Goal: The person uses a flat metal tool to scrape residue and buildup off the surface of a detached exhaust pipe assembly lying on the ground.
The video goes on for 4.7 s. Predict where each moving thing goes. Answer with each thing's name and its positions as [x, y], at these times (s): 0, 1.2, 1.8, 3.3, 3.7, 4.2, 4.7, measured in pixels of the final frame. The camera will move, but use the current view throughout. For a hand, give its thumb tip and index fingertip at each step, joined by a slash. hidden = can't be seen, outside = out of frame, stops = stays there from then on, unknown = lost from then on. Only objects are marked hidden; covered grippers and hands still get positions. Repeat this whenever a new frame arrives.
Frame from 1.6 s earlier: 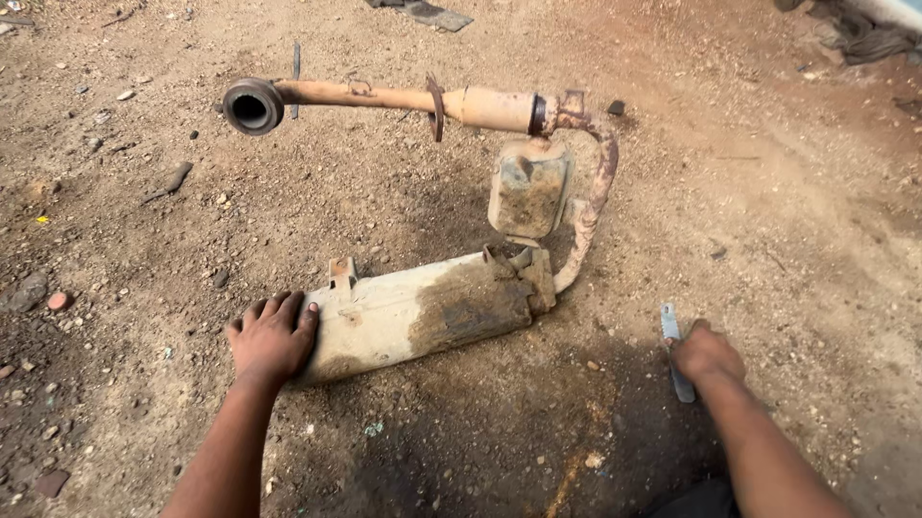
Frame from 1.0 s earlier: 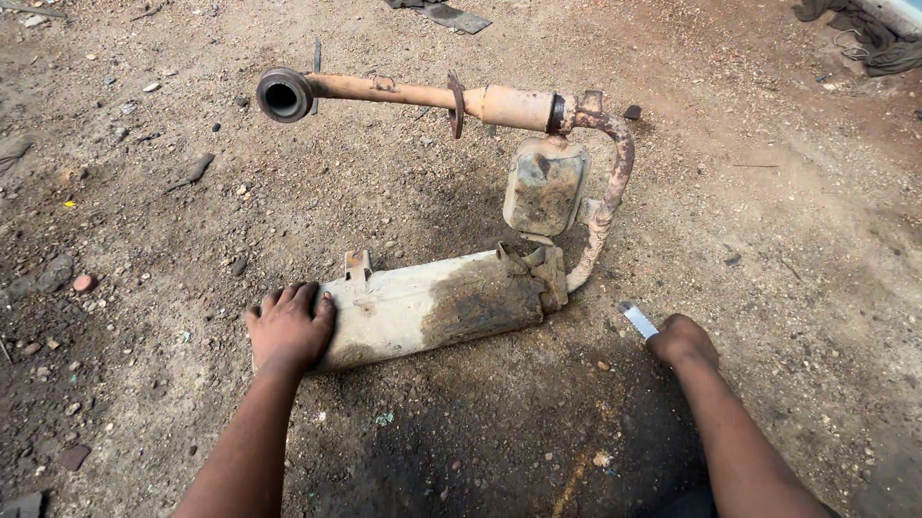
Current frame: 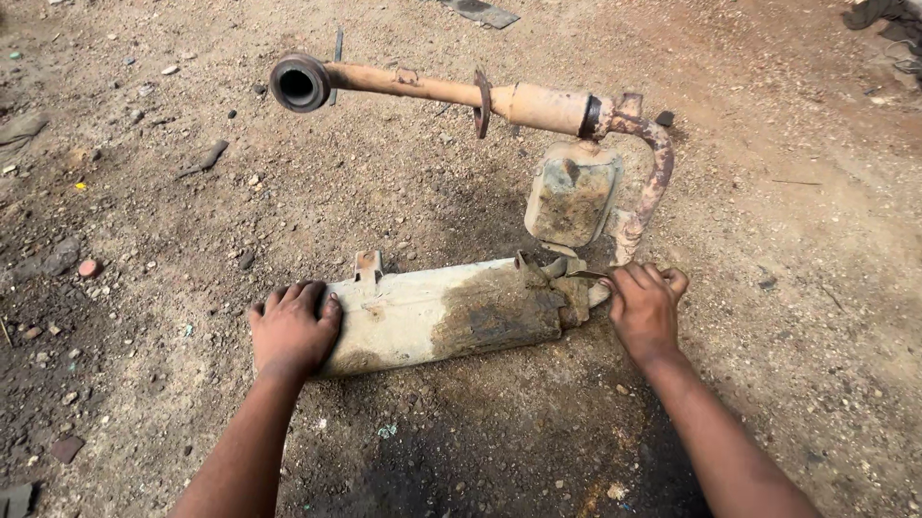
flat metal scraper strip: [605, 276] [615, 260] [608, 236] [647, 248] [644, 233] [615, 230] [636, 209]
right hand: [617, 287]/[607, 274] [630, 265]/[615, 267] [628, 251]/[616, 242] [639, 261]/[632, 246] [634, 235]/[639, 221] [610, 235]/[605, 226] [620, 223]/[615, 220]

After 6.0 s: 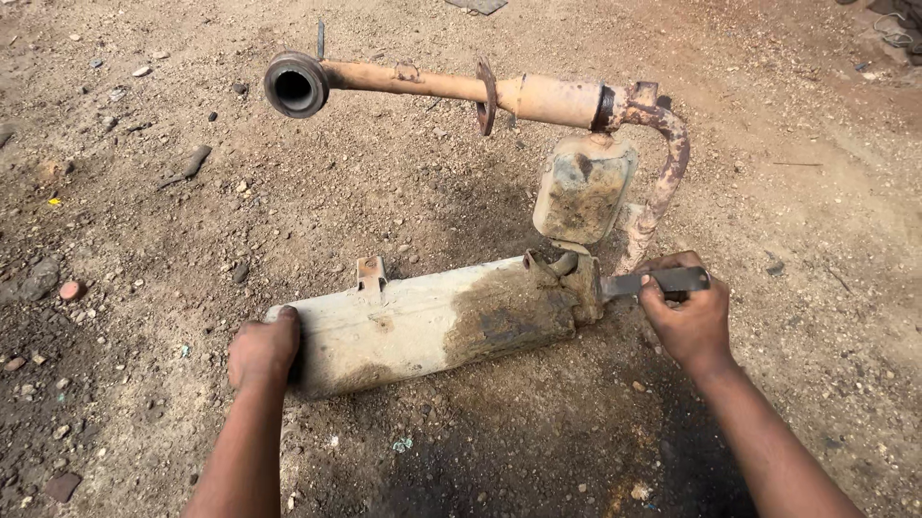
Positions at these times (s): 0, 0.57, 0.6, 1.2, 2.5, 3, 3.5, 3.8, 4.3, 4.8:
flat metal scraper strip: [653, 283] [652, 201] [661, 201] [682, 186] [748, 174] [747, 172] [656, 217] [649, 230] [701, 191] [613, 229]
right hand: [649, 285]/[651, 273] [652, 194]/[644, 195] [655, 195]/[647, 196] [681, 182]/[678, 185] [730, 166]/[726, 161] [714, 181]/[703, 179] [650, 196]/[637, 194] [642, 207]/[629, 210] [675, 181]/[673, 179] [611, 227]/[598, 219]

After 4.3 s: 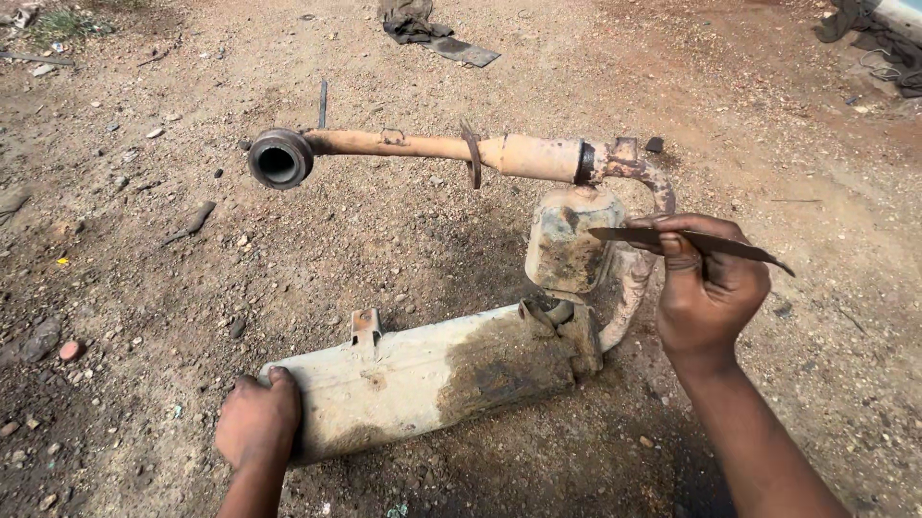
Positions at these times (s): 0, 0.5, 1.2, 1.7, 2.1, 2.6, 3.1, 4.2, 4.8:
flat metal scraper strip: [686, 242] [601, 277] [609, 281] [632, 292] [609, 276] [626, 283] [606, 280] [611, 286] [631, 219]
right hand: [659, 232]/[656, 230] [599, 274]/[585, 267] [607, 260]/[591, 260] [608, 273]/[583, 260] [616, 266]/[595, 260] [619, 278]/[594, 265] [611, 261]/[598, 262] [612, 280]/[598, 266] [595, 223]/[586, 217]

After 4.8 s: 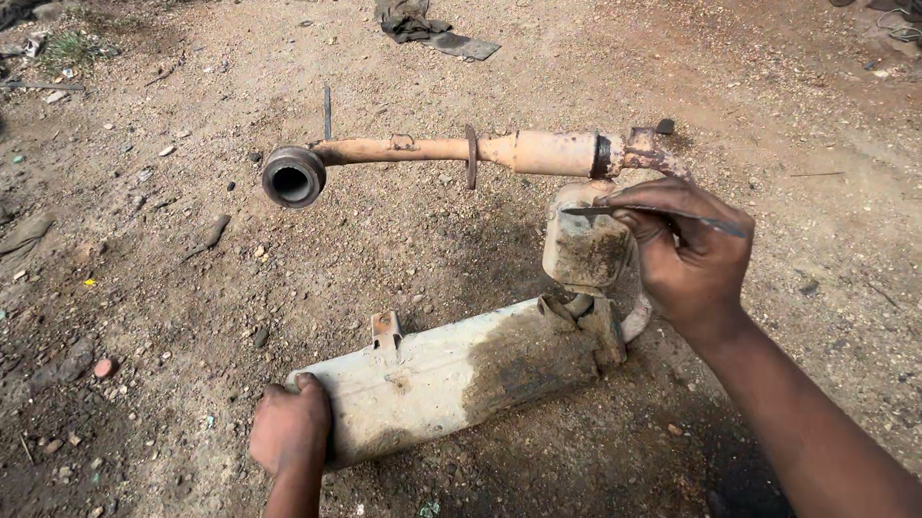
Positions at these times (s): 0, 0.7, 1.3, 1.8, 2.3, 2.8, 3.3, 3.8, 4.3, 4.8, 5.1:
flat metal scraper strip: [651, 213] [613, 212] [705, 213] [587, 348] [592, 361] [617, 351] [579, 332] [626, 343] [576, 347] [503, 371] [592, 349]
left hand: [302, 376]/[282, 401] [305, 376]/[287, 403] [310, 385]/[298, 413] [300, 378]/[282, 400] [299, 377]/[286, 408] [291, 379]/[275, 405] [288, 379]/[278, 408] [290, 378]/[278, 403] stops
right hand: [615, 218]/[605, 213] [598, 224]/[594, 220] [683, 220]/[680, 219] [599, 332]/[612, 321] [608, 349]/[605, 354] [609, 340]/[605, 341] [571, 329]/[570, 335] [621, 333]/[615, 337] [566, 340]/[565, 345] [496, 367]/[495, 374] [585, 342]/[582, 350]

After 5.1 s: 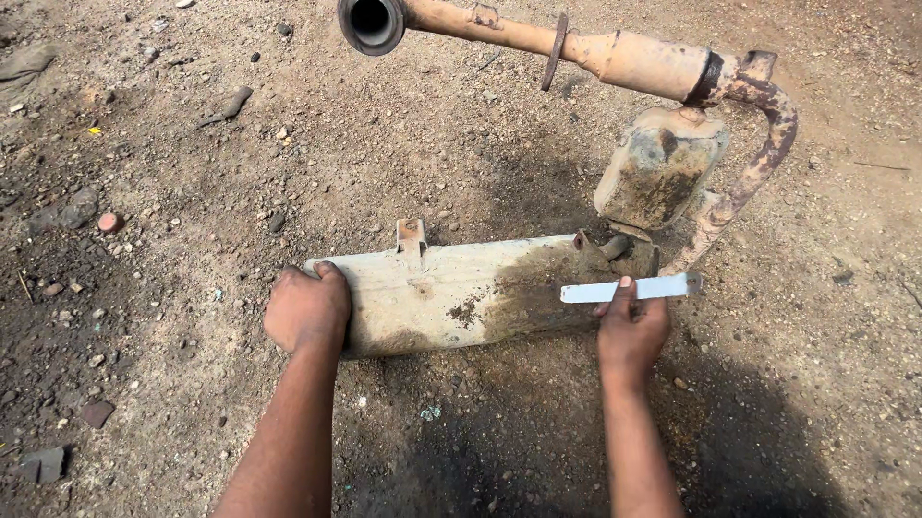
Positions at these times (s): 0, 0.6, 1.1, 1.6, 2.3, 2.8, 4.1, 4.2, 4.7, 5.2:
flat metal scraper strip: [630, 289] [638, 290] [657, 304] [676, 319] [593, 315] [630, 320] [698, 316] [687, 312] [645, 344] [692, 252]
right hand: [625, 280]/[619, 289] [632, 284]/[628, 283] [659, 291]/[648, 293] [672, 308]/[661, 311] [596, 307]/[585, 310] [616, 315]/[608, 316] [690, 308]/[681, 299] [681, 302]/[674, 297] [640, 323]/[644, 308] [668, 253]/[669, 253]

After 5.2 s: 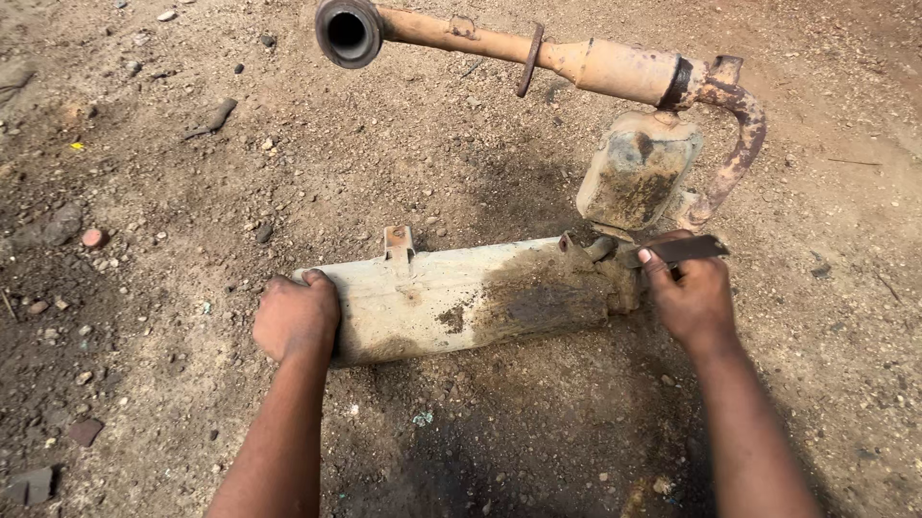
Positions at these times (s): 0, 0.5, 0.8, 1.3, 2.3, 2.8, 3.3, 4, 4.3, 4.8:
flat metal scraper strip: [673, 252] [723, 280] [667, 290] [640, 302] [637, 316] [631, 303] [637, 318] [635, 311] [637, 329] [657, 311]
right hand: [649, 253]/[650, 254] [681, 284]/[684, 275] [644, 288]/[639, 275] [634, 292]/[626, 282] [635, 305]/[630, 285] [631, 288]/[626, 264] [634, 281]/[632, 272] [628, 290]/[628, 278] [628, 301]/[625, 288] [647, 286]/[641, 279]

